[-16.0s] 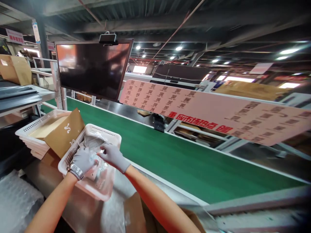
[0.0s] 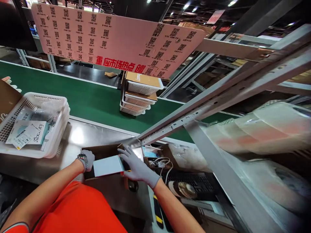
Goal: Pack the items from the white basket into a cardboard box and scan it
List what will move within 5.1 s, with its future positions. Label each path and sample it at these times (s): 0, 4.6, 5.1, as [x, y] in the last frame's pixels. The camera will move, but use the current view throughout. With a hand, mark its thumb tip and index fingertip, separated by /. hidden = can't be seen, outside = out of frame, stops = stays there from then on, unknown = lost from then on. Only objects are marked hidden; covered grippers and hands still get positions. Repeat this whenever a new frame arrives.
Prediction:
white and teal product box: [32, 132] [109, 155] [106, 153]
left hand: [89, 167]/[91, 161] [34, 131]/[35, 135] [38, 131]/[40, 134]
right hand: [123, 173]/[116, 158] [123, 159]/[111, 149] [102, 168]/[98, 157]

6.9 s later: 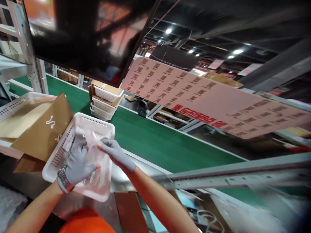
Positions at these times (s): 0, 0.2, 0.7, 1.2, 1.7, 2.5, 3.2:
small pink and white bottle: [96, 177] [96, 177] [96, 177] [91, 172] [129, 184] [159, 206] [176, 227]
bubble wrap pouch: [94, 149] [93, 153] [76, 146] [82, 149] [117, 172] [155, 208] outside
left hand: [96, 161]/[91, 143] [84, 149]/[87, 149] [65, 139]/[67, 139] [74, 144]/[73, 147] [115, 164]/[111, 172] [163, 202]/[158, 211] [173, 211]/[162, 216]
right hand: [96, 143]/[104, 151] [95, 140]/[106, 148] [97, 135]/[98, 135] [101, 172]/[98, 175] [141, 205]/[127, 181] [160, 199]/[158, 192] [190, 232]/outside

